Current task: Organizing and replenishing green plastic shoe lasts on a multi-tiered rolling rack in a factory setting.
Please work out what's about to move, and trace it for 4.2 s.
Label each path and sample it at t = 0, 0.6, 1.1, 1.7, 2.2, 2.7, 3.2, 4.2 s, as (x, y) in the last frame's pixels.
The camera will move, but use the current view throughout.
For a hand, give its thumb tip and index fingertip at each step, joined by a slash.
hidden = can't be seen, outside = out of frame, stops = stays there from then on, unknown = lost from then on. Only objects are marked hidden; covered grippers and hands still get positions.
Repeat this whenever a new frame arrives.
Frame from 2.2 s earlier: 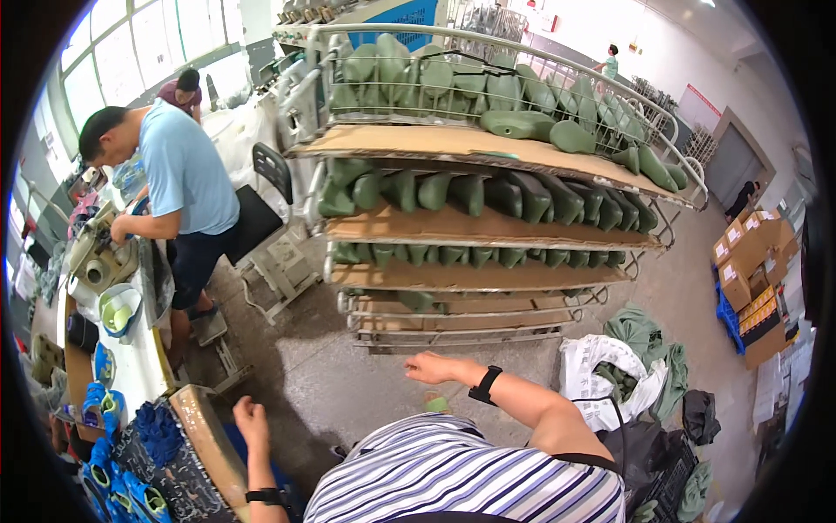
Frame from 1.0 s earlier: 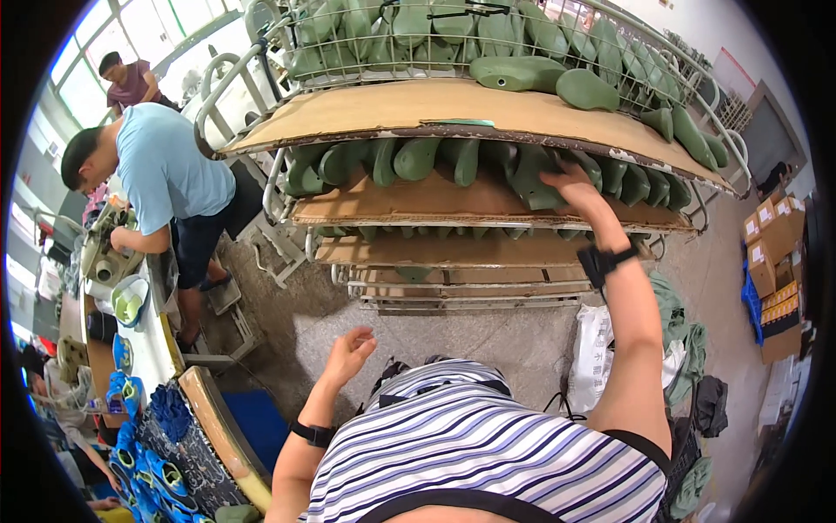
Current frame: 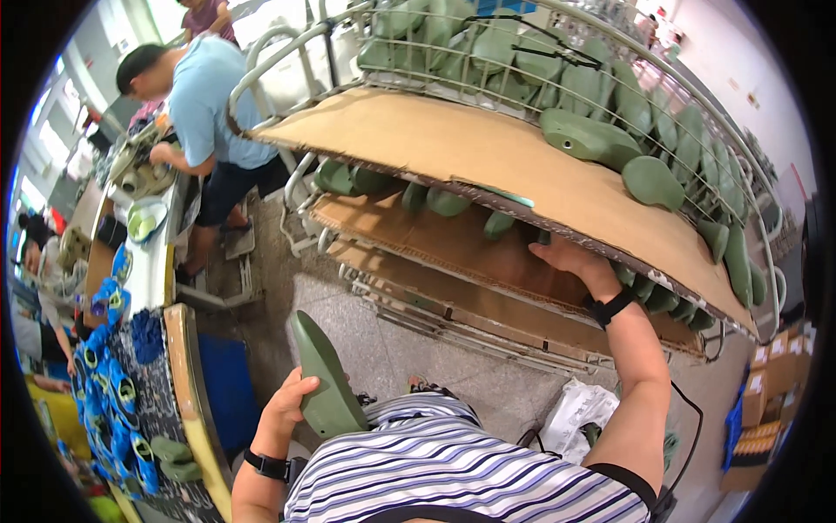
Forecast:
green plastic shoe last: (324, 379) (288, 418) (230, 438) (166, 429) stops
green plastic shoe last: (542, 239) (546, 250) (257, 390) (150, 393) (150, 392) (153, 405) stops
green plastic shoe last: (171, 450) (171, 450) (171, 450) (171, 450) (171, 450) (171, 450) (173, 452) (181, 476)
left hand: (316, 380)/(335, 365) (284, 408)/(301, 401) (220, 428)/(236, 423) (158, 418)/(169, 421) (171, 418)/(166, 426) (166, 430)/(160, 440) (185, 449)/(179, 468) (182, 479)/(176, 493)
right hand: (536, 249)/(550, 215) (568, 262)/(572, 233) (252, 352)/(245, 333) (131, 377)/(129, 375) (159, 414)/(149, 411) (150, 383)/(137, 383) (154, 340)/(142, 340) (265, 405)/(265, 393)

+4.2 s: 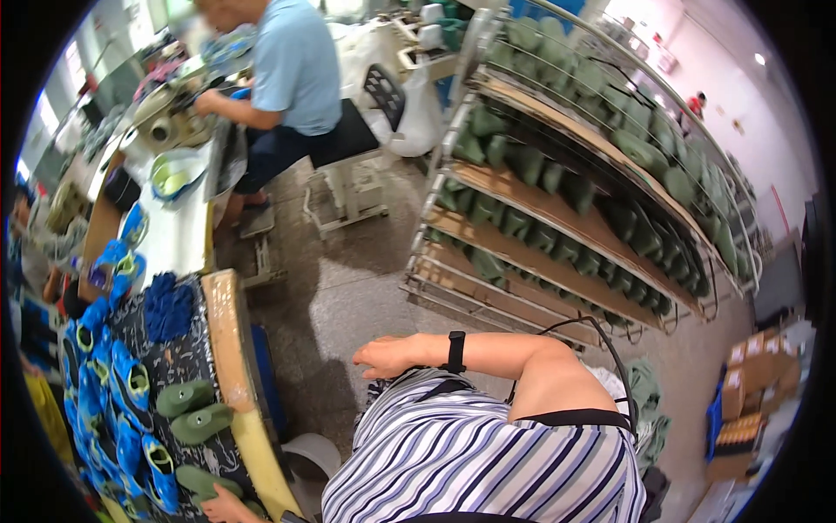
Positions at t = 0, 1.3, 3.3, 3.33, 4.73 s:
green plastic shoe last: (206, 482) hidden hidden hidden (188, 477)
green plastic shoe last: hidden hidden (396, 372) (391, 373) (180, 358)
green plastic shoe last: hidden hidden (563, 342) (534, 349) (181, 321)
left hand: (211, 486)/(202, 504) (641, 172)/(651, 151) (402, 435)/(380, 403) (395, 435)/(381, 402) (189, 361)/(176, 373)
right hand: (365, 378)/(359, 366) (727, 205)/(726, 204) (604, 305)/(589, 233) (585, 314)/(565, 244) (162, 326)/(158, 323)

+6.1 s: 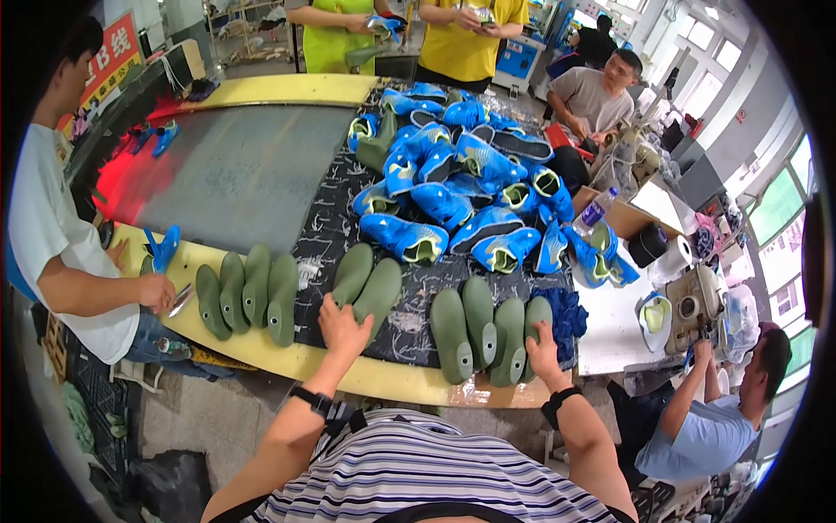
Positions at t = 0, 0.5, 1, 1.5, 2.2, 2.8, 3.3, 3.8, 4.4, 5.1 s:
green plastic shoe last: (350, 278) (326, 287) (326, 280) stops
green plastic shoe last: (376, 297) (355, 303) stops
left hand: (369, 317)/(348, 308) (350, 325)/(329, 318) (349, 319)/(328, 308) (353, 310)/(335, 301) stops

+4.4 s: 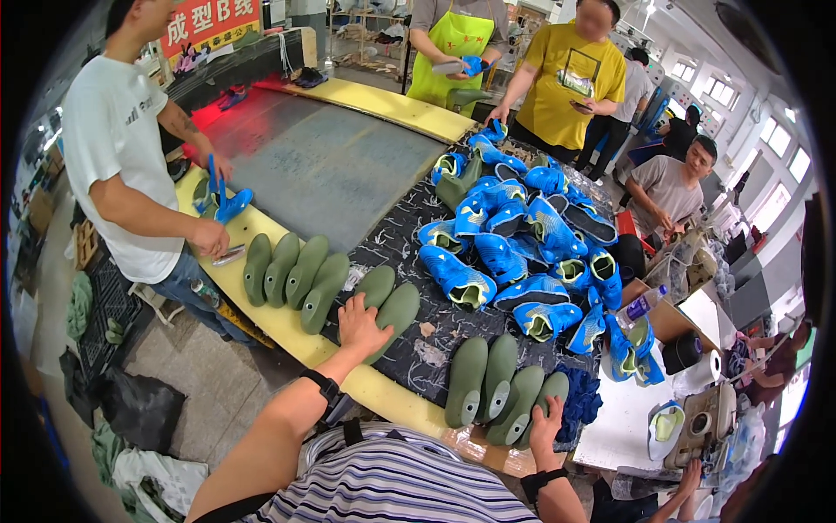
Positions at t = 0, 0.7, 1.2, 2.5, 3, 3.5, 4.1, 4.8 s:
blue shoe with green lining: hidden hidden hidden (615, 382) (615, 382) (618, 377) (622, 329) (619, 329)
right hand: (536, 410)/(548, 399) (534, 409)/(547, 398) (535, 407)/(547, 397) (533, 408)/(546, 398) (528, 407)/(542, 397) (600, 390)/(626, 385) (615, 328)/(624, 326) (501, 403)/(512, 378)

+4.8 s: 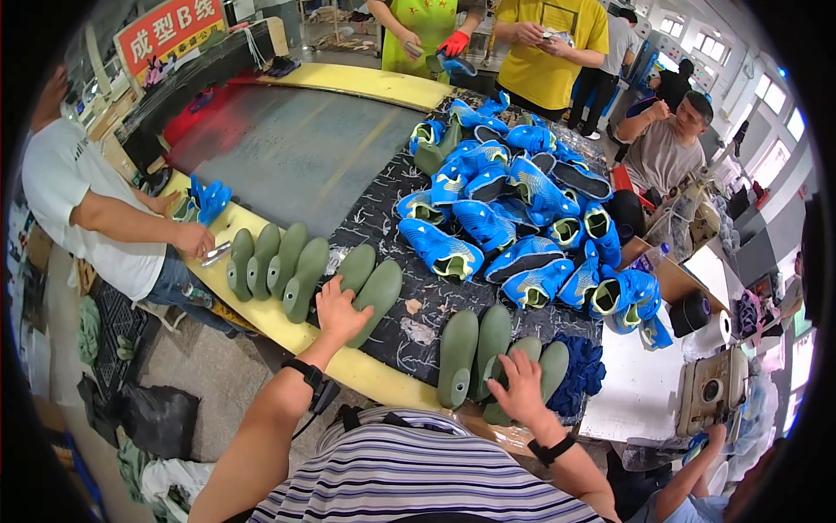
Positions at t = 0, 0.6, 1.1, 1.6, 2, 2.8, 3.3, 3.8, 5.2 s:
left hand: (367, 310)/(351, 299) (370, 309)/(354, 298) (372, 312)/(354, 300) (376, 306)/(359, 296) (371, 297)/(360, 292) (360, 290)/(362, 281) (359, 292)/(356, 276) stops
right hand: (495, 379)/(506, 352) (517, 382)/(526, 368) (519, 384)/(525, 375) (526, 378)/(531, 370) (525, 381)/(530, 374) stops

